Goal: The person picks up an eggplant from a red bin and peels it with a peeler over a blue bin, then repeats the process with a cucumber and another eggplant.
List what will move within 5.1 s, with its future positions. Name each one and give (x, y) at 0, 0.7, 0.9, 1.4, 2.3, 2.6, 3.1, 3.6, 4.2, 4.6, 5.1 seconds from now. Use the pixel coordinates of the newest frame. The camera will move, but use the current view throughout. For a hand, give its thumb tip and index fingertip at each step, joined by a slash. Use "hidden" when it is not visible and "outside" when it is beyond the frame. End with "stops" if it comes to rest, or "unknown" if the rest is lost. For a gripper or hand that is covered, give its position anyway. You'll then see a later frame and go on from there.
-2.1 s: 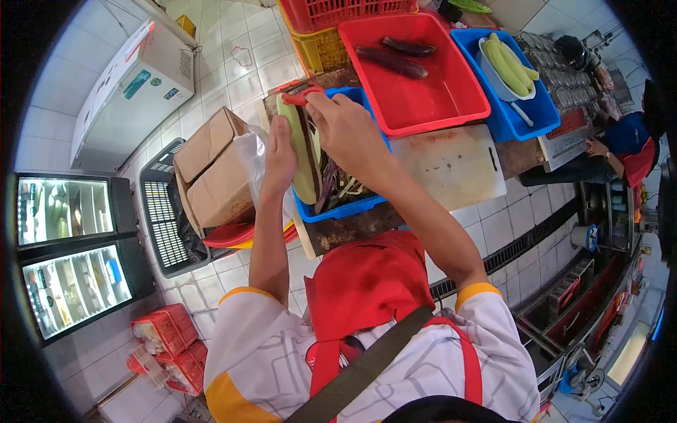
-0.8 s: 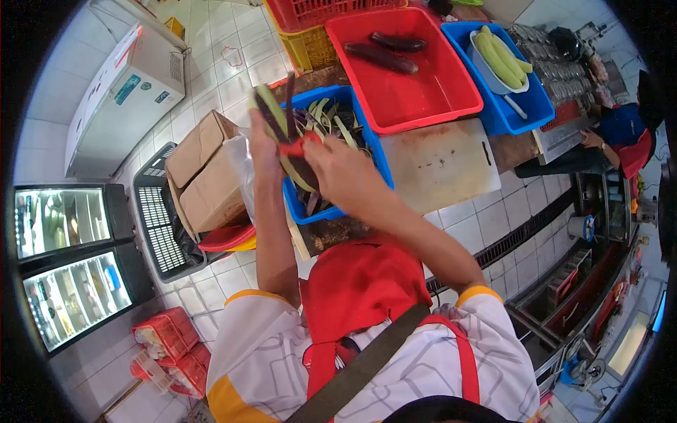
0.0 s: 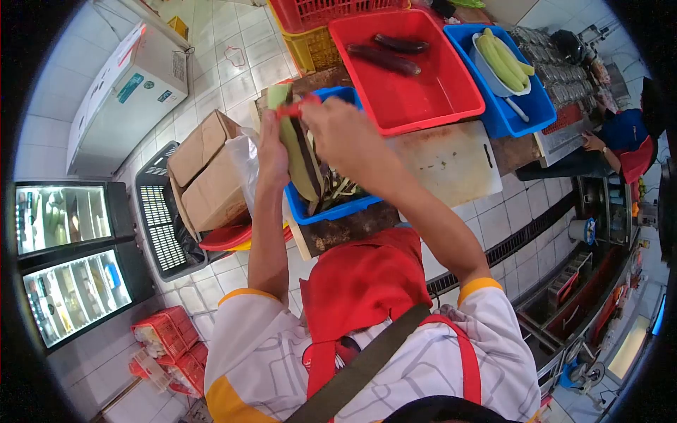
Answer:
long eggplant, peeled pale green: (297, 145) (295, 145) (306, 152) (277, 141) (280, 132) (257, 131) (308, 156) (283, 142) (279, 122) (269, 125) (259, 136)
red vegetable peeler: (297, 107) (319, 106) (308, 90) (322, 168) (297, 128) (327, 180) (313, 94) (299, 138) (293, 122) (291, 111) (336, 123)
left hand: (265, 111)/(289, 105) (265, 105)/(295, 109) (276, 106)/(306, 111) (242, 122)/(265, 115) (246, 104)/(272, 95) (215, 120)/(238, 108) (285, 103)/(308, 103) (252, 102)/(277, 100) (245, 88)/(270, 84) (231, 93)/(258, 82) (210, 142)/(226, 125)
right hand: (313, 116)/(315, 111) (334, 122)/(334, 118) (320, 102)/(319, 91) (336, 177)/(335, 171) (311, 140)/(311, 134) (341, 192)/(342, 187) (325, 102)/(325, 95) (312, 150)/(313, 143) (305, 134)/(308, 131) (305, 121)/(307, 120) (314, 150)/(327, 132)

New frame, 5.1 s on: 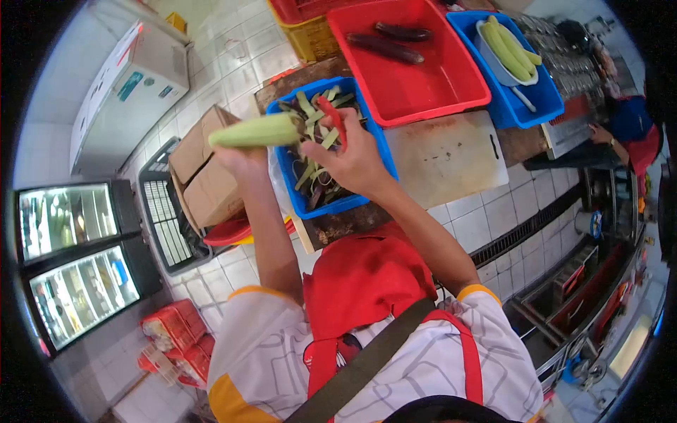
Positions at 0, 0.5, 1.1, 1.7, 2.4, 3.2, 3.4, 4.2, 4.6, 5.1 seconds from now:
long eggplant, peeled pale green: (257, 131) (322, 201) (295, 198) (294, 174) (291, 195) (284, 214) (293, 197) (304, 217) (285, 161) (258, 155)
red vegetable peeler: (333, 116) (321, 128) (353, 143) (338, 137) (324, 133) (320, 140) (322, 128) (335, 136) (333, 140) (332, 156)
left hand: (208, 140)/(223, 121) (339, 188)/(336, 171) (319, 184)/(311, 168) (306, 171)/(293, 149) (306, 185)/(307, 170) (253, 194)/(292, 193) (265, 153)/(296, 159) (293, 163)/(332, 193) (256, 130)/(261, 132) (223, 137)/(217, 142)
right hand: (311, 145)/(325, 127) (340, 123)/(334, 113) (331, 137)/(360, 130) (314, 135)/(345, 126) (299, 129)/(324, 117) (301, 128)/(328, 125) (315, 113)/(337, 115) (316, 118)/(336, 114) (319, 117)/(344, 121) (326, 127)/(350, 139)

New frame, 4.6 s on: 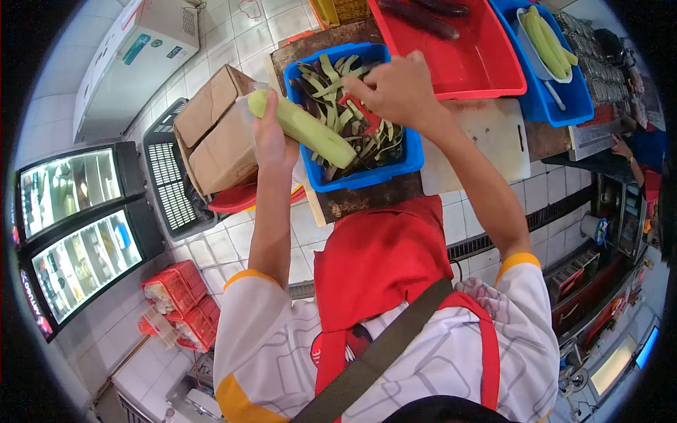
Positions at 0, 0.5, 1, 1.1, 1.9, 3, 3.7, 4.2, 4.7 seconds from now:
long eggplant, peeled pale green: (303, 128) (274, 121) (272, 128) (275, 127) (564, 32) (561, 47) stops
red vegetable peeler: (362, 112) (358, 129) (405, 144) (411, 145) (489, 268) (465, 277) (522, 194) (417, 157) (405, 138)
shorter, thick purple eggplant: (444, 6) (444, 6) (444, 6) (444, 6) (444, 6) (461, 11) (502, 94) (360, 223) (351, 154)
left hand: (273, 94)/(278, 96) (235, 101)/(227, 106) (231, 110)/(227, 112) (236, 108)/(236, 106) (576, 22)/outside (444, 21)/outside (422, 26)/(461, 40) (391, 155)/(409, 177) (356, 159)/(363, 147)
right hand: (348, 86)/(376, 92) (355, 96)/(379, 112) (404, 123)/(417, 125) (409, 127)/(425, 129) (501, 267)/(486, 267) (473, 280)/(455, 281) (498, 181)/(530, 151) (408, 206)/(383, 139) (381, 182)/(377, 159)

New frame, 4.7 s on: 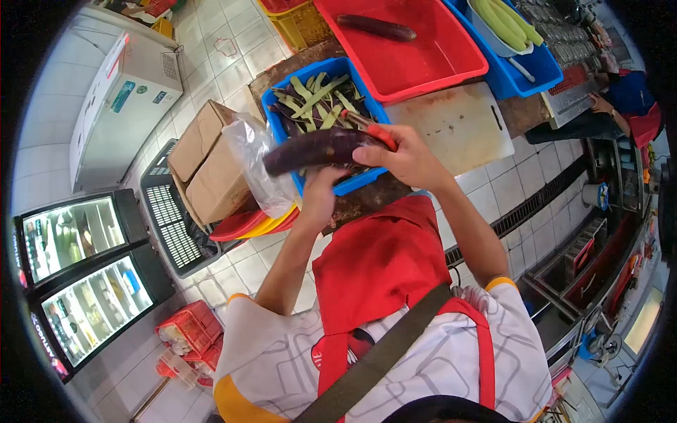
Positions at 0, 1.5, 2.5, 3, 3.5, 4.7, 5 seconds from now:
red vegetable peeler: (370, 129) (306, 94) (314, 172) (305, 78) (308, 174) (319, 106) (308, 73)
shorter, thick purple eggplant: (323, 151) (308, 142) (251, 120) (307, 127) (260, 124) (293, 117) (309, 122)
left hand: (334, 162)/(340, 152) (285, 113)/(313, 105) (216, 117)/(244, 102) (280, 99)/(306, 96) (224, 115)/(249, 105) (259, 95)/(289, 85) (277, 95)/(304, 91)
right hand: (356, 172)/(350, 155) (331, 110)/(326, 94) (332, 188)/(327, 177) (328, 94)/(323, 80) (328, 183)/(324, 171) (340, 122)/(336, 109) (326, 90)/(326, 77)

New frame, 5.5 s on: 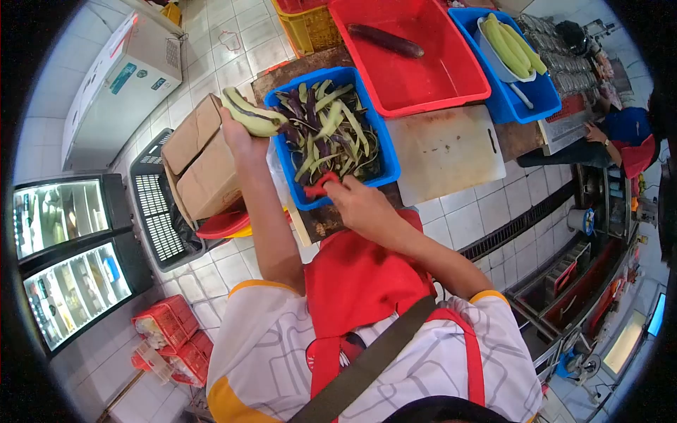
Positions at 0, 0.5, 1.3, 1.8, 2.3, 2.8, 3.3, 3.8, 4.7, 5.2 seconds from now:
red vegetable peeler: (322, 185) (300, 76) (329, 139) (303, 98) (312, 108) (327, 161) (335, 102) (299, 72) (300, 87) (315, 191)
shorter, thick purple eggplant: (254, 112) (304, 118) (273, 118) (299, 125) (285, 109) (266, 109) (283, 117) (297, 136) (288, 122) (247, 110)
left hand: (222, 111)/(243, 96) (270, 96)/(291, 83) (232, 106)/(264, 94) (263, 92)/(294, 83) (248, 88)/(274, 81) (227, 97)/(253, 84) (243, 88)/(279, 78) (260, 85)/(299, 81) (252, 88)/(282, 72) (204, 102)/(233, 81)
right hand: (339, 197)/(334, 191) (318, 92)/(315, 82) (349, 160)/(341, 145) (322, 118)/(320, 106) (332, 130)/(331, 120) (351, 174)/(348, 169) (356, 120)/(351, 105) (320, 94)/(319, 80) (321, 109)/(318, 97) (332, 198)/(330, 191)

